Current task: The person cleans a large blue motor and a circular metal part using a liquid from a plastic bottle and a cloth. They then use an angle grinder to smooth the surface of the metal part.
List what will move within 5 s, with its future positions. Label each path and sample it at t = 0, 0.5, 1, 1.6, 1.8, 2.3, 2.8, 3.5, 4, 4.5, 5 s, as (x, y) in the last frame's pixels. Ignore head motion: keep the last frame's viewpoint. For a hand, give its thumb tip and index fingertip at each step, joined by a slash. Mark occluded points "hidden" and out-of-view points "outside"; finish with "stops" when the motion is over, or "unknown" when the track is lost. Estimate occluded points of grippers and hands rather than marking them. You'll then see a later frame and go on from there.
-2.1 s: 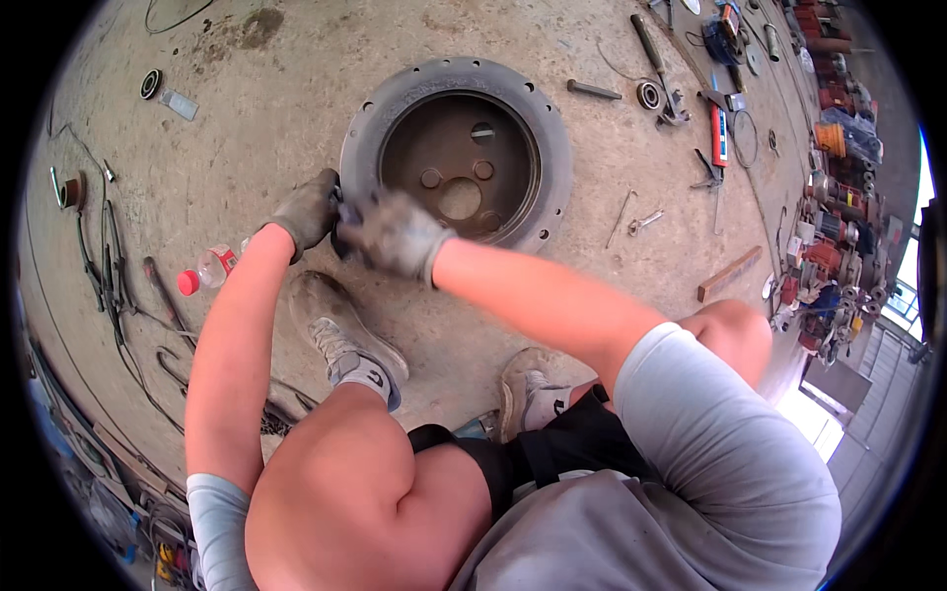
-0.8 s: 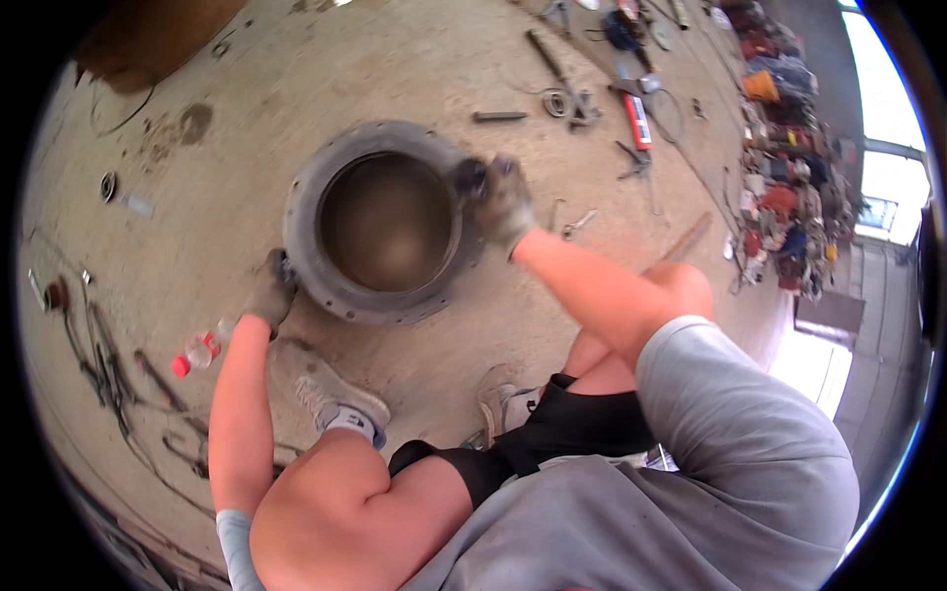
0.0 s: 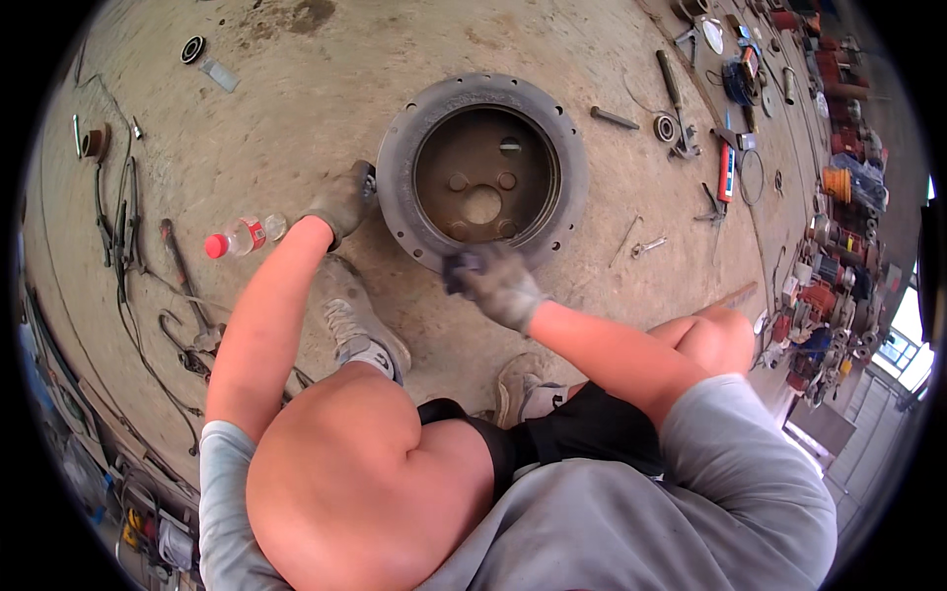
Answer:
dark cleaning cloth: (462, 270) (529, 90) (557, 223) (659, 263) (721, 256) (695, 268) (690, 242) (639, 224) stops
left hand: (369, 196)/(368, 178) (358, 192)/(364, 175) (359, 187)/(365, 173) (352, 181)/(357, 169) (327, 182)/(328, 172) (338, 207)/(337, 198) (332, 262)/(314, 257) (272, 230)/(198, 220) (315, 330)/(281, 332) (298, 354)/(285, 358) (299, 417)/(292, 415)
right hand: (472, 284)/(461, 266) (527, 108)/(534, 84) (553, 250)/(548, 233) (654, 288)/(652, 251) (725, 257)/(739, 217) (698, 257)/(699, 231) (720, 223)/(713, 209) (713, 201)/(743, 172) (697, 183)/(691, 174) (683, 172)/(675, 164) (646, 154)/(632, 145)

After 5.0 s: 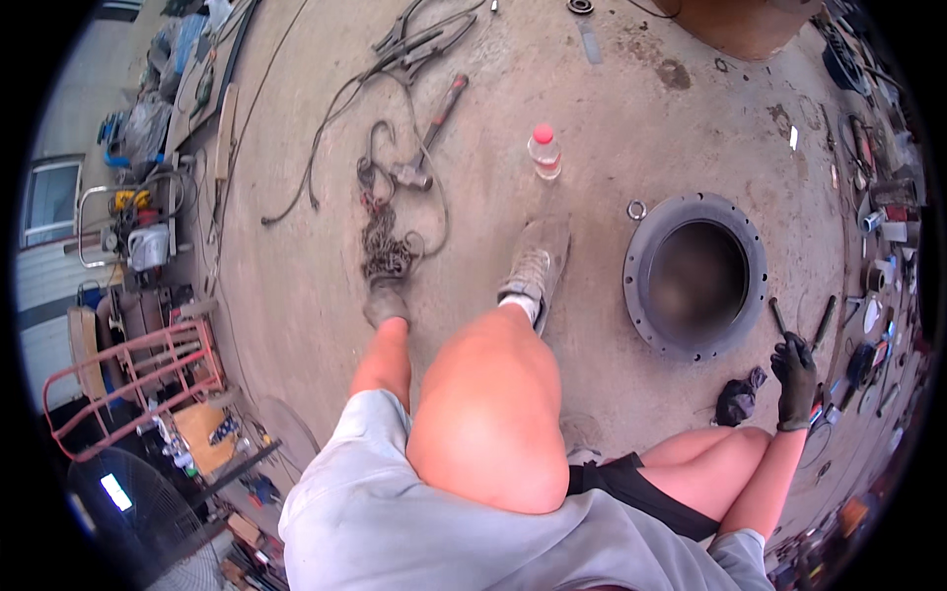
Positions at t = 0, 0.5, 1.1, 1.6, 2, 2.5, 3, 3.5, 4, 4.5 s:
black grinder power cord: (317, 145) (317, 145) (317, 145) (317, 145) (317, 145) (317, 145) (317, 145) (315, 167) (343, 155) (324, 130)
left hand: (394, 291)/(388, 284) (388, 421)/(375, 428) (506, 418)/(476, 424) (487, 416)/(458, 411) (331, 431)/(311, 434) (329, 282)/(321, 273) (326, 171)/(311, 164) (329, 176)/(327, 172) (346, 161)/(344, 161) (325, 141)/(325, 140)
right hand: (795, 346)/(790, 336) (732, 264)/(722, 241) (614, 208)/(600, 196) (536, 212)/(529, 209) (419, 291)/(433, 254) (498, 228)/(512, 208) (455, 357)/(479, 338) (484, 445)/(512, 433) (380, 273)/(397, 242) (324, 199)/(347, 185)

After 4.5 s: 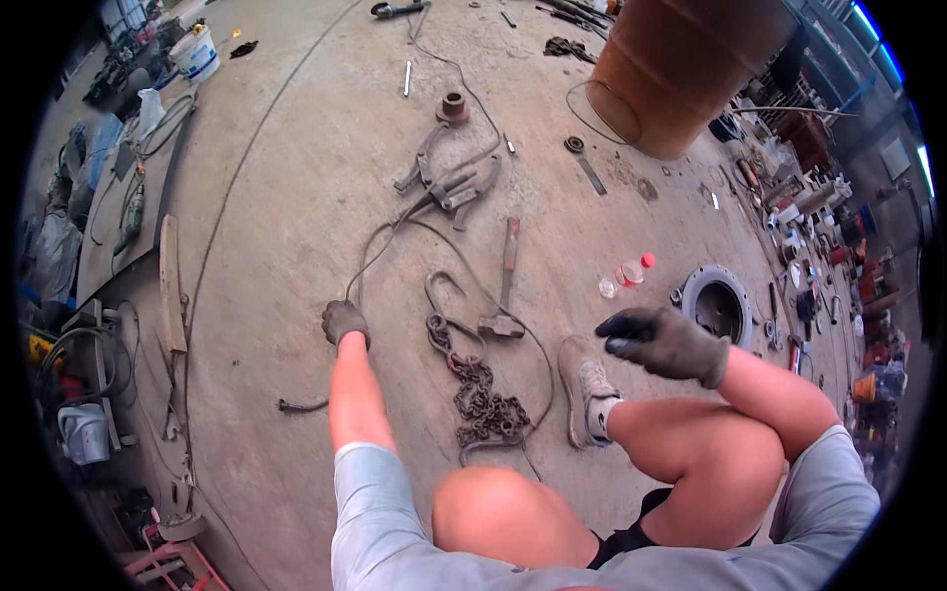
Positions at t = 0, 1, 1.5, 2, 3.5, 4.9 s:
blue and silver angle grinder: (394, 10) (394, 10) outside (365, 49) (315, 400) (315, 400)
black grinder power cord: (355, 288) (400, 275) (316, 360) (313, 525) (335, 579) (349, 560)
left hand: (345, 304)/(339, 303) (273, 514)/(264, 488) (238, 388)/(272, 385) (244, 396)/(264, 391) outside outside
right hand: (611, 345)/(601, 330) (525, 64)/(517, 62) (247, 293)/(244, 315) (330, 544)/(331, 524) (183, 531)/(197, 530) (329, 547)/(323, 538)

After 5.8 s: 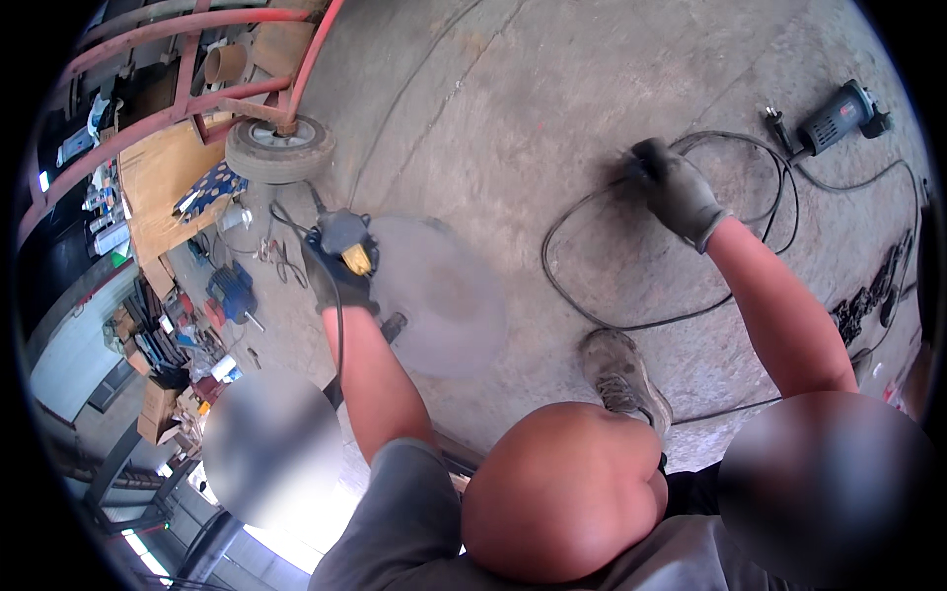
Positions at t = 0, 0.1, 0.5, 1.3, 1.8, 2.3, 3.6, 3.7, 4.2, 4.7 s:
blue and silver angle grinder: (839, 117) (839, 117) (839, 117) (839, 117) (839, 117) (839, 117) hidden hidden (877, 436) (846, 468)
black grinder power cord: (599, 197) (569, 219) (631, 165) (611, 143) (616, 153) (647, 170) (745, 274) (842, 471) stops
black and yellow extension socket: (346, 241) (367, 265) (360, 297) (384, 312) (394, 307) (385, 276) hidden hidden (845, 518) hidden
left hand: (315, 225)/(343, 214) (329, 243)/(363, 231) (320, 295)/(348, 264) (360, 306)/(382, 275) (368, 292)/(396, 270) (382, 259)/(385, 247) (698, 191)/(706, 169) (684, 164)/(693, 118) (871, 430)/(879, 401) (841, 479)/(839, 473)
right hand: (630, 165)/(633, 153) (582, 183)/(586, 176) (423, 293)/(428, 284) (436, 309)/(435, 297) (440, 313)/(446, 302) (491, 213)/(501, 172) unknown

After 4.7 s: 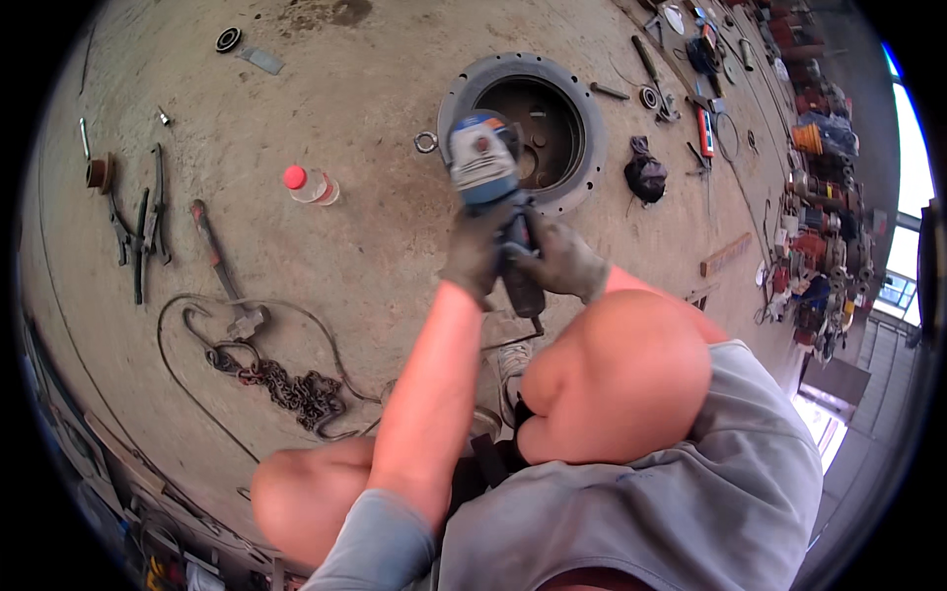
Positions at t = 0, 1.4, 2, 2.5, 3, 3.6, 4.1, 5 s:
blue and silver angle grinder: (493, 189) (535, 264) (518, 256) (521, 256) (532, 266) (515, 259) (522, 263) (540, 274)
left hand: (515, 205)/(513, 194) (571, 279)/(558, 274) (552, 271)/(546, 268) (555, 271)/(548, 270) (564, 279)/(552, 278) (548, 277)/(539, 271) (557, 279)/(548, 276) (576, 293)/(565, 283)
right hand: (503, 267)/(514, 216) (554, 321)/(552, 310) (538, 313)/(539, 299) (543, 318)/(544, 309) (547, 321)/(547, 312) (538, 316)/(543, 310) (542, 323)/(544, 317) (557, 332)/(551, 316)

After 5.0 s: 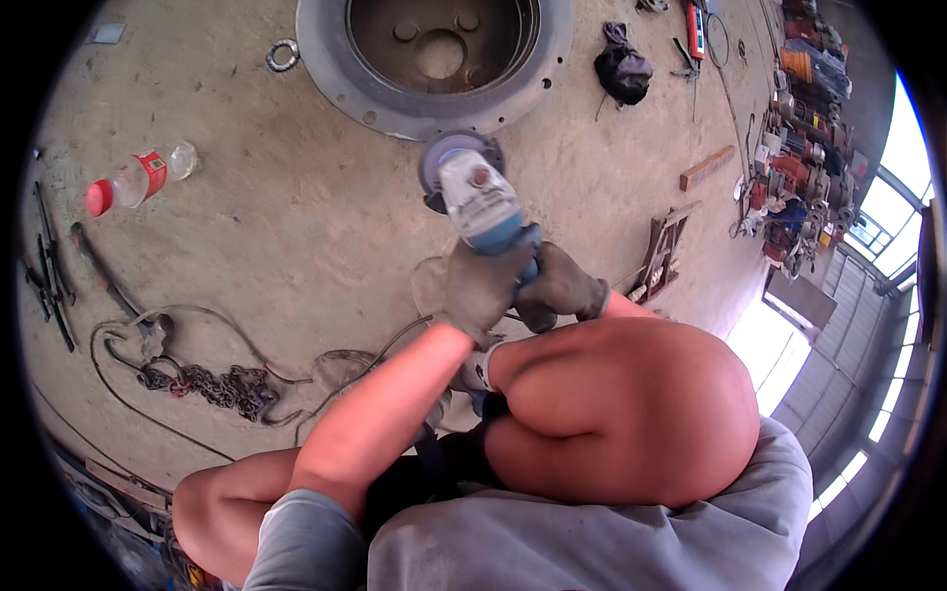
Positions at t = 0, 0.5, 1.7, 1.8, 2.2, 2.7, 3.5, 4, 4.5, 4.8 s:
blue and silver angle grinder: (485, 211) (726, 98) outside outside outside outside outside outside outside outside
left hand: (538, 243)/(522, 222) (420, 178)/(425, 141) outside outside outside outside outside outside outside outside
right hand: (513, 290)/(505, 264) (680, 175)/(656, 121) (525, 18)/(491, 1) (521, 10)/outside outside outside outside outside outside outside

